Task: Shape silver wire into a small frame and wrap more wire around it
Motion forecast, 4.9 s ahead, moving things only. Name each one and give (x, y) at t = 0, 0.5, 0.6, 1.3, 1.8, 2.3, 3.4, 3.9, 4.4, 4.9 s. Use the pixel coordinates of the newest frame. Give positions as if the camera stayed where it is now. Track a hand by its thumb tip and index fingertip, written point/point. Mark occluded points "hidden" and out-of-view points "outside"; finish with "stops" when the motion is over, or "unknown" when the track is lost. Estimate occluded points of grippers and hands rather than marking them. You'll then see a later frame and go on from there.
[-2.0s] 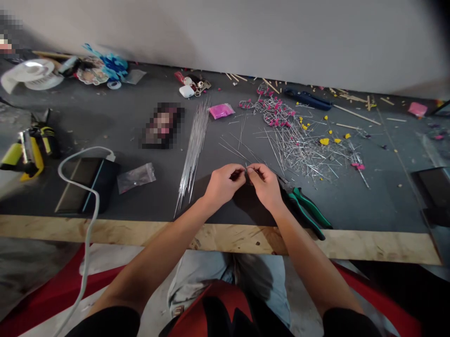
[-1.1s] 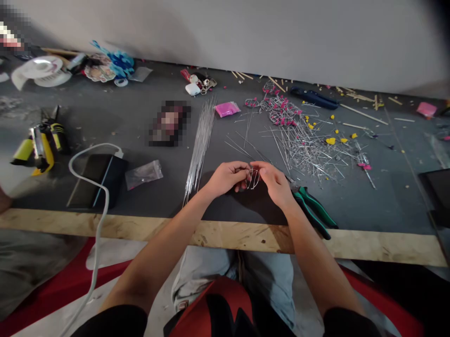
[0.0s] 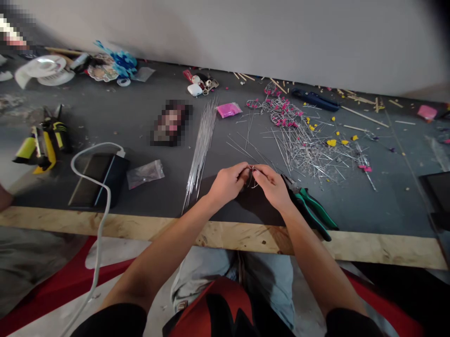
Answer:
small silver wire frame: (252, 178) (254, 182) (254, 181) (256, 182) (256, 180) (256, 182) (256, 182) (255, 180) (258, 181) (251, 167)
left hand: (247, 172)/(250, 177) (250, 175)/(249, 179) (250, 175)/(250, 178) (251, 176)/(250, 179) (250, 175)/(250, 176) (251, 177)/(252, 179) (251, 179)/(252, 182) (251, 174)/(254, 174) (251, 174)/(258, 173) (245, 169)/(248, 166)
right hand: (255, 172)/(249, 169) (254, 171)/(252, 177) (255, 171)/(251, 173) (256, 169)/(254, 179) (256, 171)/(254, 175) (256, 172)/(256, 176) (255, 171)/(255, 177) (258, 169)/(256, 172) (260, 168)/(261, 173) (259, 171)/(255, 167)

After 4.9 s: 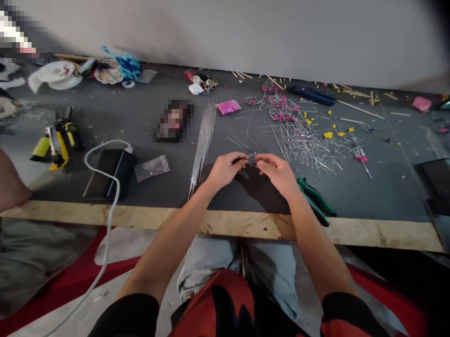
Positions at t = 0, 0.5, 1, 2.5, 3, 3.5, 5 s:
small silver wire frame: (252, 159) (249, 165) (248, 166) (251, 185) stops
left hand: (246, 161)/(249, 159) (245, 166)/(246, 168) (243, 166)/(244, 168) (196, 170)/(197, 163) (197, 173)/(196, 162) (191, 173)/(190, 168) (197, 173)/(197, 170)
right hand: (259, 161)/(255, 158) (254, 167)/(251, 165) (251, 167)/(248, 167) (307, 193)/(309, 183) (303, 204)/(305, 194) (320, 198)/(316, 201) unknown

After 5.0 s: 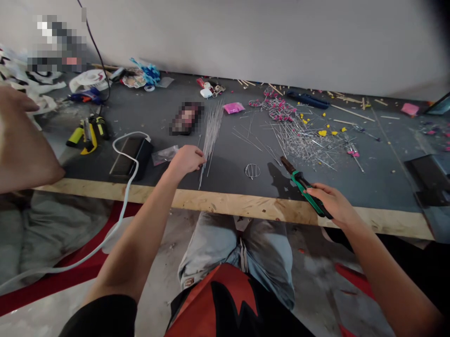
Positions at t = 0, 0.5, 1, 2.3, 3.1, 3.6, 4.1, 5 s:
green-handled pliers: hidden hidden (283, 188) (271, 187) (272, 187) (270, 178) (269, 181) (306, 171)
straight silver wire strand: hidden (201, 148) (248, 148) (274, 158) (278, 163) (275, 157) (276, 158) (263, 136)
left hand: (205, 161)/(204, 159) (202, 156)/(199, 157) (232, 160)/(234, 162) (249, 166)/(249, 165) (252, 171)/(252, 170) (252, 159)/(252, 159) (255, 165)/(254, 163) (246, 142)/(246, 141)

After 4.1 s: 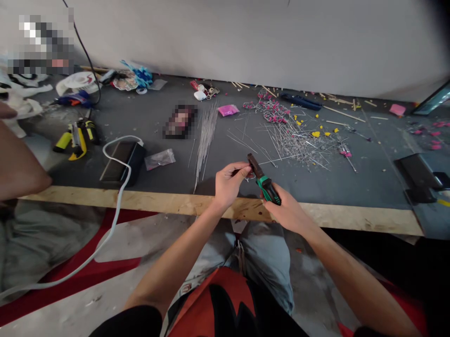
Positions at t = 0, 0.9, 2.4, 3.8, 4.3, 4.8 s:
small silver wire frame: (247, 176) (247, 176) (247, 176) (251, 166) (253, 155) (252, 154)
green-handled pliers: (264, 183) (301, 172) (305, 165) stops
straight silver wire strand: (270, 161) (257, 138) (259, 138) (264, 132) stops
left hand: (250, 168)/(249, 166) (241, 145)/(241, 144) (251, 155)/(253, 158) (253, 163)/(258, 160) (253, 153)/(254, 154) (253, 152)/(253, 151)
right hand: (267, 201)/(262, 197) (302, 184)/(304, 176) (257, 148)/(255, 146) (255, 163)/(251, 160) (271, 146)/(266, 143) (262, 152)/(261, 155)

